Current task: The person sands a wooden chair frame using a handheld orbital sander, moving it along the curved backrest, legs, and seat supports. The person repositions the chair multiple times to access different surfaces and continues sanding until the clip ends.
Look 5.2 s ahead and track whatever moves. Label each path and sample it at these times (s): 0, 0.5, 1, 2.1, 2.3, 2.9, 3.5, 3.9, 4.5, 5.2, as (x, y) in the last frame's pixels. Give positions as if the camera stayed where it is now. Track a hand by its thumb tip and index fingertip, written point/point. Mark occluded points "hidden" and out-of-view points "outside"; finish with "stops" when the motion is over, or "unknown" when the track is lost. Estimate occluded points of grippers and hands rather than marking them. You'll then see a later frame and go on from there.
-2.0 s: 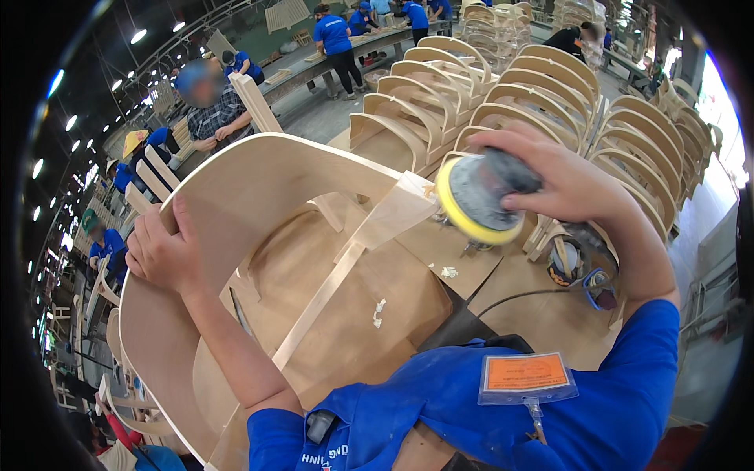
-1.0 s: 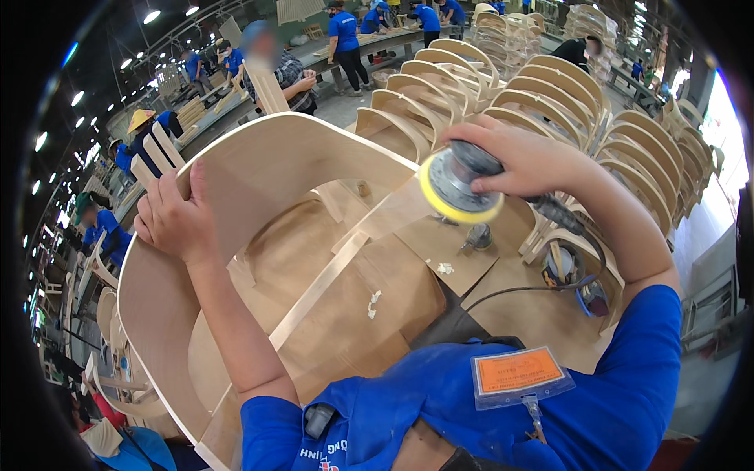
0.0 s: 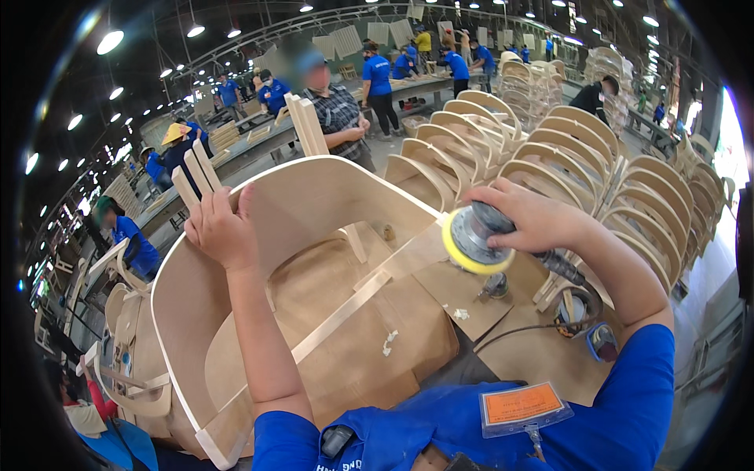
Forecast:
wooden chair frame with curved backrest: (277, 224) (276, 223) (286, 217) (275, 209) (276, 209) (260, 201) (239, 209) (176, 308) (152, 367) (226, 416)
orbital sander with yellow pad: (481, 235) (475, 230) (510, 237) (465, 259) (483, 219) (427, 255) (415, 316) (394, 318) (391, 302) (391, 302)
left hand: (249, 185)/(226, 193) (247, 184)/(226, 189) (245, 182)/(223, 189) (236, 175)/(215, 179) (238, 173)/(216, 178) (229, 171)/(211, 175) (199, 179)/(185, 189) (104, 239)/(110, 246) (81, 290)/(88, 292) (91, 405)/(98, 401)
right hand: (496, 242)/(470, 198) (490, 238)/(465, 194) (522, 243)/(493, 194) (467, 274)/(497, 239) (490, 248)/(506, 202) (418, 274)/(451, 252) (416, 320)/(409, 302) (393, 325)/(384, 308) (351, 302)/(348, 316) (314, 279)/(307, 297)

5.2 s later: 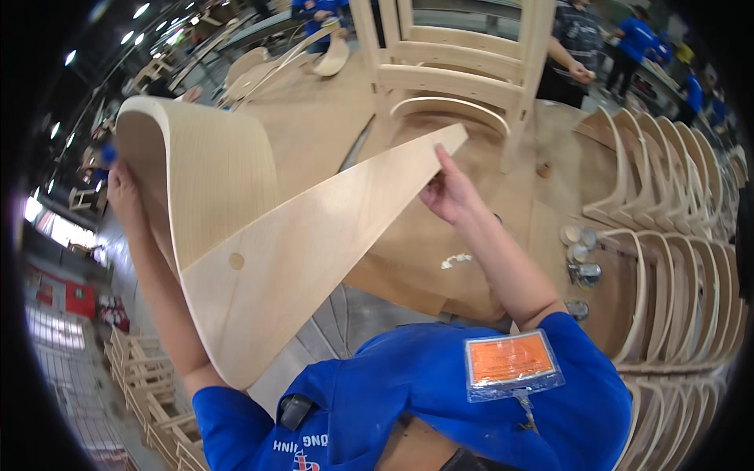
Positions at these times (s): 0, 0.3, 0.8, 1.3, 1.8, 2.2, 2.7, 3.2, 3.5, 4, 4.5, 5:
wooden chair frame with curved backrest: (236, 218) (308, 235) (373, 325) (396, 346) (432, 271) (440, 261) (320, 175) (207, 113) (240, 79) (276, 71) (286, 66) (286, 66)
left hand: (119, 159)/(132, 154) (133, 187)/(143, 182) (277, 380)/(252, 361) (332, 414)/(333, 398) (407, 287)/(410, 247) (405, 286)/(407, 250) (297, 218)/(280, 178) (182, 158)/(160, 127) (223, 108)/(215, 79) (265, 88)/(263, 66) (294, 65)/(290, 58) (320, 95)/(315, 86)
right hand: (437, 147)/(417, 158) (438, 232)/(404, 238) (487, 344)/(473, 349) (494, 348)/(489, 335) (499, 350)/(501, 332) (497, 338)/(501, 320) (452, 264)/(452, 251) (469, 251)/(467, 237) (504, 277)/(503, 270) (494, 324)/(499, 329) (470, 341)/(482, 352) (540, 414)/(540, 422)

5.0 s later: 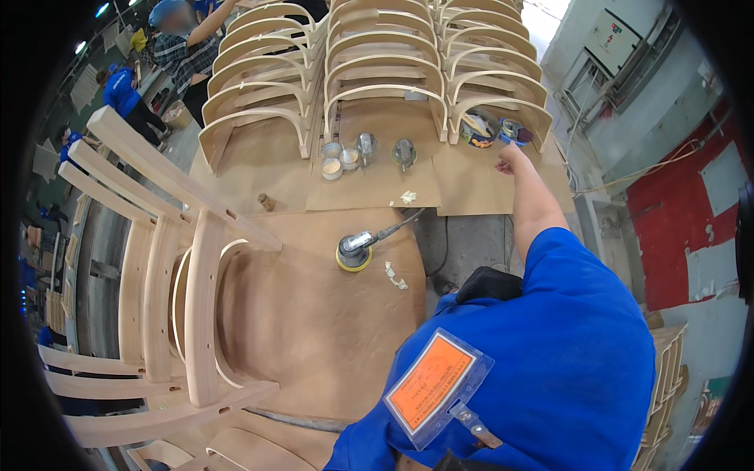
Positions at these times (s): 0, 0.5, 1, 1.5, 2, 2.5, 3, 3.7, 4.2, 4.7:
orbital sander with yellow pad: (356, 250) (356, 250) (356, 250) (356, 250) (352, 257) (400, 242) (415, 228) (419, 245) (416, 319) (344, 338)
wooden chair frame with curved backrest: (203, 306) (203, 306) (203, 306) (203, 306) (200, 307) (220, 315) (287, 353) (377, 390) (351, 391) (359, 420)
left hand: outside (298, 453)/(288, 457) (322, 360)/(311, 365) (227, 320)/(230, 320) (201, 298)/(202, 290) (223, 311)/(223, 303) (301, 372)/(297, 348) (360, 415)/(355, 386) (363, 412)/(361, 379) (385, 440)/(398, 409)
right hand: (503, 156)/(507, 154) (503, 152)/(503, 154) (503, 160)/(505, 164) (436, 207)/(424, 198) (372, 260)/(340, 248) (413, 240)/(386, 227) (428, 225)/(399, 214) (423, 238)/(391, 242) (426, 317)/(418, 344) (352, 331)/(336, 353)

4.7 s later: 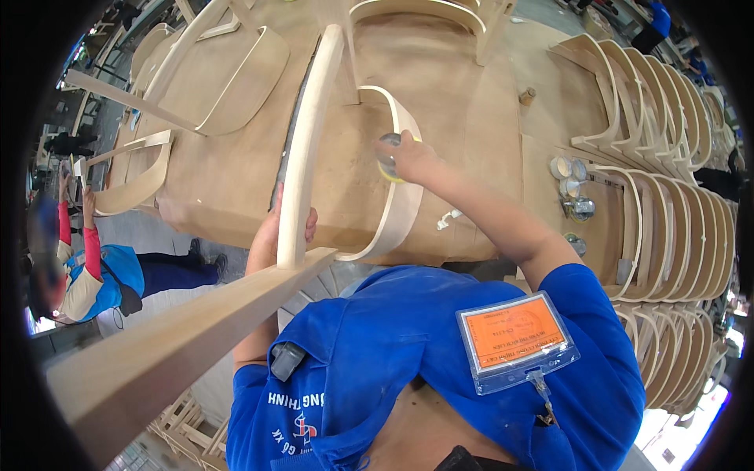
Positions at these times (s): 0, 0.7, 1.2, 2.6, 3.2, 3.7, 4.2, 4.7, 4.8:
orbital sander with yellow pad: (394, 155) (441, 129) (433, 143) (494, 152) stops
wooden chair frame with curved backrest: (304, 153) (340, 103) (342, 99) (373, 65) (359, 105) (298, 116) (246, 71) (280, 197) (273, 195)
left hand: (276, 185)/(309, 203) (282, 133)/(301, 163) (280, 126)/(304, 137) (343, 96)/(310, 82) (208, 224)/(175, 220) (167, 247)/(171, 233) (143, 199)/(164, 155) (165, 137)/(192, 101) (168, 129)/(197, 98)
right hand: (401, 164)/(377, 146) (448, 137)/(432, 109) (444, 158)/(428, 125) (474, 208)/(480, 184) (445, 204)/(436, 182) (478, 94)/(467, 59) unknown

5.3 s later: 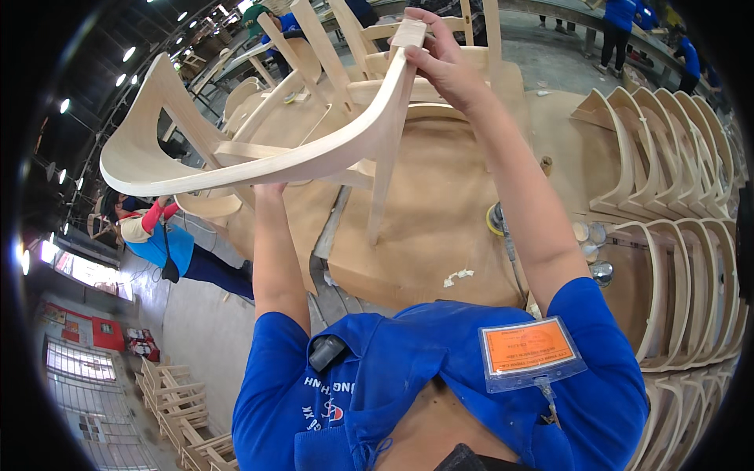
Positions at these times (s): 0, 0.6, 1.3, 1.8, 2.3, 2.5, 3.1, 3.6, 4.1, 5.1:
orbital sander with yellow pad: (497, 219) (499, 218) (500, 217) (365, 164) (235, 103) (212, 131) (234, 123) (221, 127) (416, 201) (486, 211)
wooden chair frame with curved backrest: (289, 165) (253, 166) (222, 180) (216, 168) (199, 171) (182, 178) (192, 169) (183, 177) (206, 179) (228, 273)
left hand: (260, 154)/(279, 147) (103, 193)/(121, 201) (106, 214)/(116, 221) (121, 165)/(128, 175) (131, 147)/(135, 159) (135, 139)/(137, 149) (131, 145)/(135, 163) (131, 143)/(135, 154) (140, 161)/(134, 178) (158, 329)/(150, 302)
right hand: (405, 52)/(407, 18) (326, 37)/(333, 17) (494, 232)/(513, 206) (371, 172)/(384, 143) (234, 121)/(259, 78) (213, 157)/(226, 110) (234, 144)/(256, 101) (225, 157)/(240, 109) (425, 205)/(422, 173) (449, 112)/(449, 93)

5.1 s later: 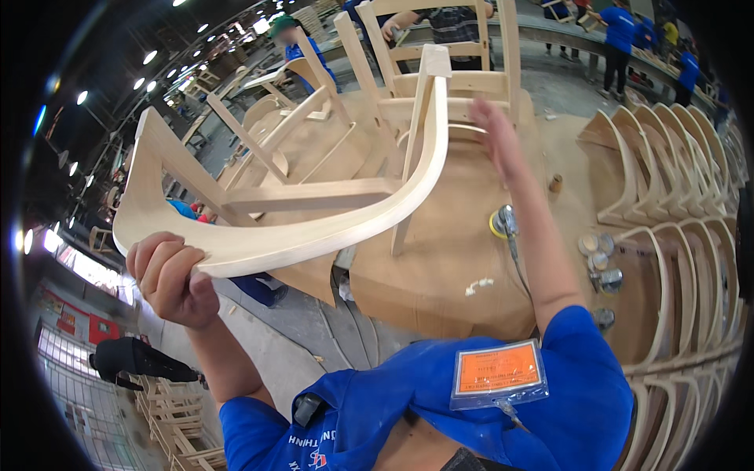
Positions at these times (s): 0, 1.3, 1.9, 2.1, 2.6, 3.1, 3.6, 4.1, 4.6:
wooden chair frame with curved backrest: (300, 224) (280, 347) (263, 347) (248, 385) (234, 400) (242, 399) (226, 332) (377, 149) (371, 140)
left hand: (210, 269)/(196, 251) (185, 382)/(139, 382) (179, 383)/(140, 381) (167, 381)/(139, 370) (160, 351)/(167, 325) (151, 340)/(156, 319) (167, 294)/(161, 257) (364, 182)/(370, 172) (256, 199)/(253, 201)
right hand: (482, 122)/(479, 107) (559, 206)/(549, 176) (552, 235)/(548, 200) (524, 303)/(533, 251) (388, 429)/(398, 386) (402, 424)/(413, 375) (336, 401)/(316, 376) (517, 335)/(543, 316) (490, 205)/(515, 161)

